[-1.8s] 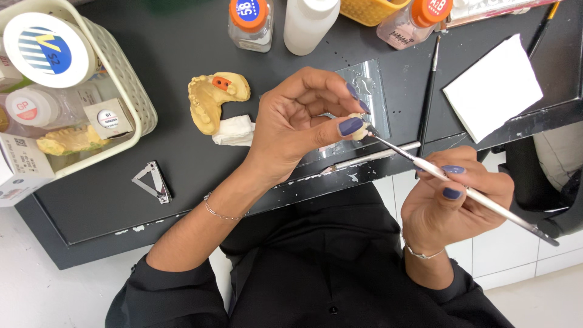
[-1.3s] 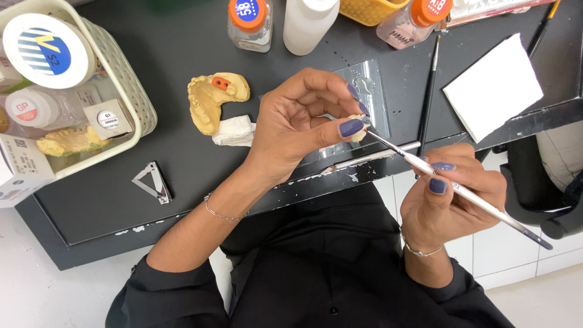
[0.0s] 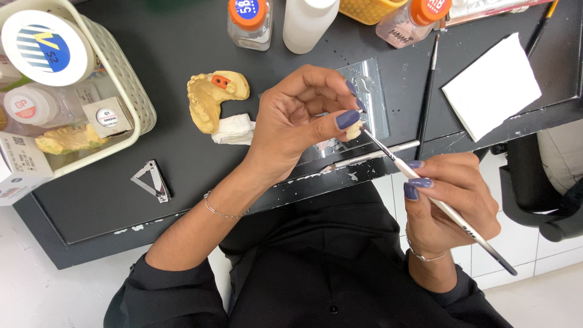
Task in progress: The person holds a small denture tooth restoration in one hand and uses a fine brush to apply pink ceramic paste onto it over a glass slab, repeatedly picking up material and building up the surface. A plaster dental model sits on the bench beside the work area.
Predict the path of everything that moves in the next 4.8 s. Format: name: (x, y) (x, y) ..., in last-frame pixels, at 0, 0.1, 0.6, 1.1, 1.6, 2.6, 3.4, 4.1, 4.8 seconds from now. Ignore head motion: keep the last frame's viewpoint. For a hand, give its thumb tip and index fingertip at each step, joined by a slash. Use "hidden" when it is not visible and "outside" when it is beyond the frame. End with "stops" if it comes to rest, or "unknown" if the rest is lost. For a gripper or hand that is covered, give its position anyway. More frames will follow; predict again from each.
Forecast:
small tooth restoration: (353, 129) (352, 129) (354, 131) (352, 130) (352, 130) (351, 130) (353, 128) (348, 117) (346, 118)
white-handled fine brush: (438, 200) (440, 202) (440, 204) (439, 203) (440, 204) (438, 203) (452, 205) (438, 171) (440, 179)
left hand: (346, 121)/(343, 97) (346, 123)/(342, 99) (347, 127)/(343, 100) (346, 125)/(342, 99) (345, 124)/(342, 95) (344, 121)/(342, 99) (346, 119)/(342, 98) (341, 105)/(344, 86) (341, 106)/(341, 89)
right hand: (407, 182)/(425, 181) (410, 182)/(427, 181) (405, 182)/(422, 179) (407, 179)/(421, 176) (406, 181)/(421, 178) (407, 180)/(422, 179) (434, 186)/(448, 183) (423, 158)/(417, 155) (428, 165)/(422, 158)

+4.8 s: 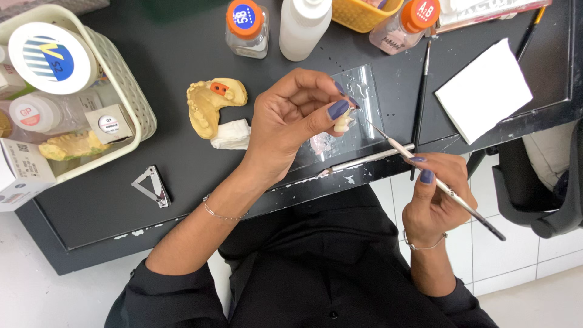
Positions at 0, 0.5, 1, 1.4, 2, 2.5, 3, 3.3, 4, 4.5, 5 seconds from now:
white-handled fine brush: (436, 181) (432, 168) (422, 152) (405, 154) (465, 151) (449, 157) (422, 171) (423, 171) (415, 167) (411, 171) (411, 162)
left hand: (337, 110)/(337, 94) (337, 107)/(313, 102) (338, 109)/(315, 103) (337, 110)/(313, 104) (331, 103)/(308, 100) (332, 103)/(314, 93) (338, 103)/(322, 89) stops
right hand: (425, 167)/(418, 161) (419, 152)/(414, 150) (412, 145)/(414, 138) (394, 147)/(394, 139) (465, 157)/(475, 144) (446, 161)/(446, 145) (413, 165)/(404, 158) (412, 164)/(402, 160) (403, 163)/(394, 157) (397, 163)/(392, 159) (407, 158)/(397, 156)

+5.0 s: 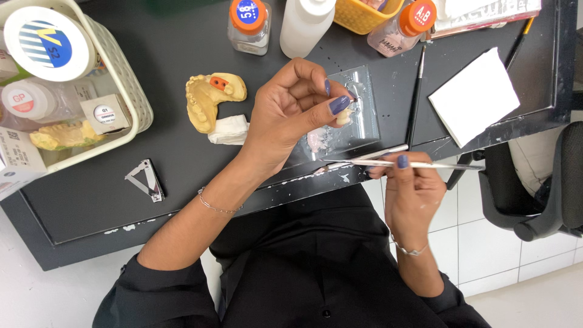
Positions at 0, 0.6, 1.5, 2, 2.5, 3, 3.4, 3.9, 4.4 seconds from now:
small tooth restoration: (343, 116) (355, 133) stops
white-handled fine brush: (404, 164) (441, 187) (431, 201) (437, 206) (432, 207) stops
left hand: (337, 107)/(322, 91) (346, 127)/(333, 103) (346, 130)/(336, 104) (348, 130)/(337, 104) (346, 128)/(336, 104) (347, 128)/(337, 104) (346, 127)/(336, 103) stops
right hand: (399, 160)/(390, 158) (444, 189)/(443, 185) (416, 188)/(433, 188) (423, 194)/(435, 190) (417, 196)/(426, 189) stops

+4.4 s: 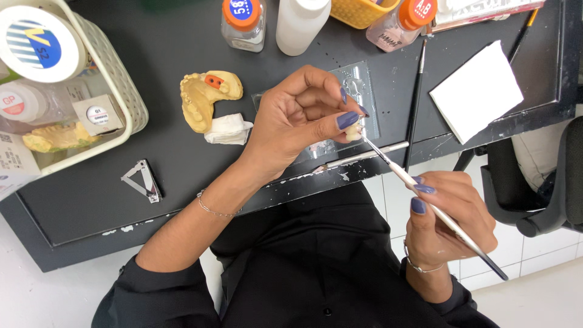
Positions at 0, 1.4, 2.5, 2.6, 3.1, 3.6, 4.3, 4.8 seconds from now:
small tooth restoration: (353, 130) (345, 122) (344, 121) (345, 121) (346, 128) stops
white-handled fine brush: (434, 207) (456, 82) (454, 69) (461, 71) (428, 202) (422, 203) (428, 208) (429, 209)
pink powder bottle with orange A1B cap: (401, 25) (401, 25) (410, 46) (411, 45) stops
left hand: (341, 122)/(337, 97) (337, 109)/(328, 96) (337, 110)/(327, 96) (337, 111)/(329, 94) (339, 120)/(327, 97) stops
right hand: (417, 194)/(426, 187) (413, 76)/(449, 65) (424, 60)/(451, 51) (428, 63)/(455, 50) (405, 187)/(403, 172) (395, 184)/(394, 170) (400, 188)/(399, 174) (398, 188)/(397, 175)

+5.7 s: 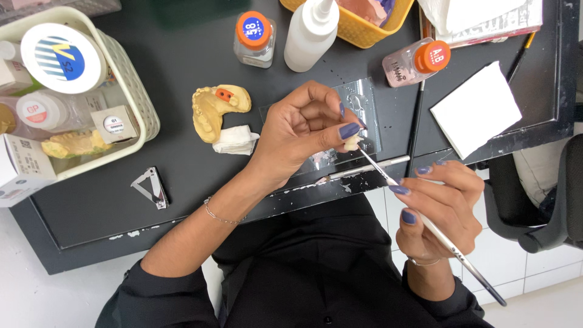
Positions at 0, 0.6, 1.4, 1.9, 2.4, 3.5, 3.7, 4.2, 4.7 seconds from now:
small tooth restoration: (352, 142) (348, 135) (342, 133) (302, 116) (318, 120) (329, 119) stops
white-handled fine brush: (431, 225) (452, 196) (429, 185) (373, 175) (405, 165) (375, 158) (378, 164) stops
left hand: (344, 133)/(337, 113) (341, 124)/(336, 110) (334, 125)/(326, 106) (294, 108)/(284, 96) (313, 106)/(287, 112) (324, 107)/(294, 114) stops
right hand: (401, 202)/(398, 190) (431, 180)/(433, 178) (409, 172)/(419, 172) (376, 175)/(372, 168) (414, 171)/(403, 157) (380, 182)/(380, 166) (383, 182)/(378, 168) stops

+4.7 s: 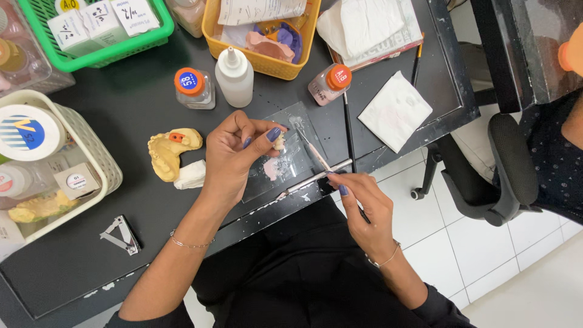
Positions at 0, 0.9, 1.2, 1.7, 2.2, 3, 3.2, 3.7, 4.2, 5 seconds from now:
small tooth restoration: (279, 141) (276, 143) (277, 143) (277, 143) (276, 142) (277, 143) (279, 143) (282, 143) (292, 139) (288, 136)
white-handled fine brush: (332, 175) (386, 165) (385, 164) (374, 164) (375, 164) (392, 173) (391, 173) (382, 178) (361, 187) (367, 169)
folded white tissue: (395, 111) (395, 111) (395, 111) (378, 107) stops
left hand: (272, 133)/(248, 143) (267, 135)/(245, 144) (268, 134)/(246, 143) (269, 135)/(245, 145) (269, 135)/(246, 144) (271, 135)/(249, 143) (272, 137)/(250, 145) (274, 136)/(252, 145) (284, 134)/(260, 142) (279, 132)/(257, 141)
right hand: (344, 186)/(334, 173) (397, 179)/(388, 162) (395, 176)/(386, 158) (381, 176)/(373, 160) (378, 180)/(376, 162) (401, 182)/(391, 179) (396, 181)/(391, 169) (375, 181)/(376, 169) (358, 184)/(350, 177) (358, 163)/(352, 157)

